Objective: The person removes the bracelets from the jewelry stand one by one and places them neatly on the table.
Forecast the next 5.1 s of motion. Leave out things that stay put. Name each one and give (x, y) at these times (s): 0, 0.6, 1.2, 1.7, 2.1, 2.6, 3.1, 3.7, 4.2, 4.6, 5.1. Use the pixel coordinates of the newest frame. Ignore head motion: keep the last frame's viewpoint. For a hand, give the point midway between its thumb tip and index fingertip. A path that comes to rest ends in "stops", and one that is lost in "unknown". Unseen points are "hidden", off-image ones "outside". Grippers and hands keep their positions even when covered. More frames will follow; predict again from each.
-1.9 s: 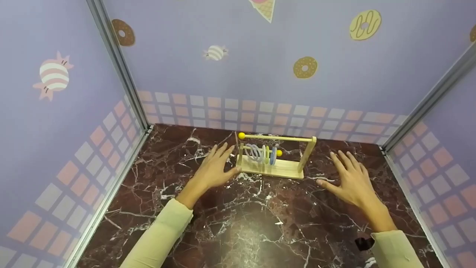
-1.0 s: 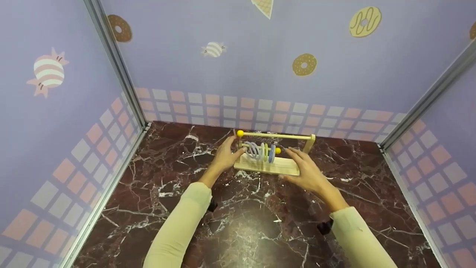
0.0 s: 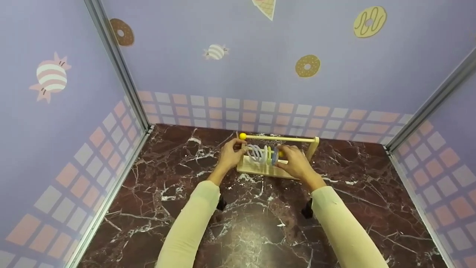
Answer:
translucent pale lilac bracelet: (277, 154) (276, 154) (276, 154) (277, 154) (277, 154) (285, 158) (283, 169) (260, 183) (255, 185) stops
right hand: (273, 152) (272, 153) (271, 152) (271, 153) (273, 152) (280, 154) (279, 165) (258, 180) (254, 181) (251, 183) (250, 184)

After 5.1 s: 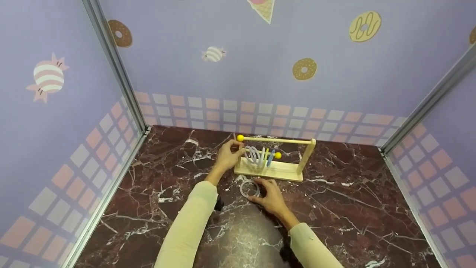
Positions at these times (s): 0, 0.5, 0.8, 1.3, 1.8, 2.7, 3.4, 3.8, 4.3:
right hand: (248, 185) (248, 186) (248, 186) (248, 185) (250, 182) (271, 175) (273, 153) (270, 153) (266, 153)

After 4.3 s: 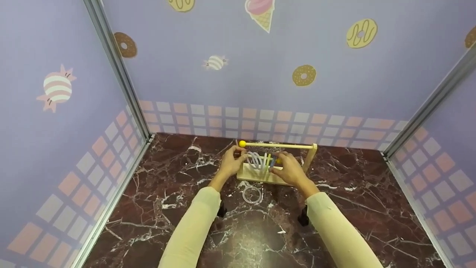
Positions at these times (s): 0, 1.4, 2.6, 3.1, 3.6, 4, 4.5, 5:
blue bracelet: (272, 162) (273, 162) (277, 160) (282, 163) (285, 171) (283, 180) (276, 189) (274, 193)
right hand: (268, 158) (268, 159) (273, 157) (279, 159) (282, 167) (280, 176) (274, 185) (270, 189)

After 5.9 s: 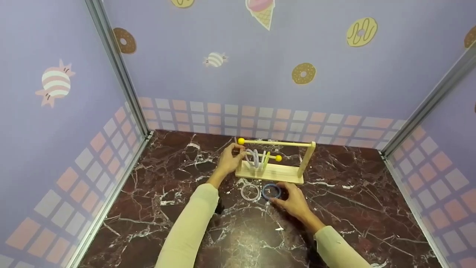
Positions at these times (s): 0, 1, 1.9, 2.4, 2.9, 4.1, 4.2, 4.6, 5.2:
right hand: (271, 189) (270, 191) (270, 190) (270, 190) (270, 189) (277, 162) (276, 161) (270, 157) (265, 156)

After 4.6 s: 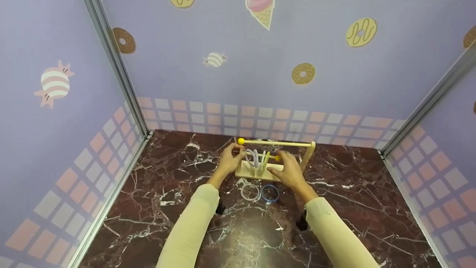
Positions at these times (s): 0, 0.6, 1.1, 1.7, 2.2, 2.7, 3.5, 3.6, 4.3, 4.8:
yellow bracelet: (267, 159) (267, 159) (266, 159) (266, 159) (267, 159) (267, 159) (272, 161) (274, 161) (281, 164) (283, 169)
right hand: (270, 157) (265, 156) (263, 155) (262, 155) (262, 157) (262, 158) (267, 159) (269, 159) (277, 163) (280, 167)

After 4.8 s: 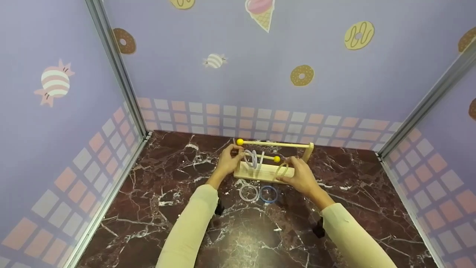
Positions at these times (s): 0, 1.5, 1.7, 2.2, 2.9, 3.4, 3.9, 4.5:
yellow bracelet: (282, 170) (288, 190) (288, 192) stops
right hand: (278, 168) (286, 188) (287, 189) stops

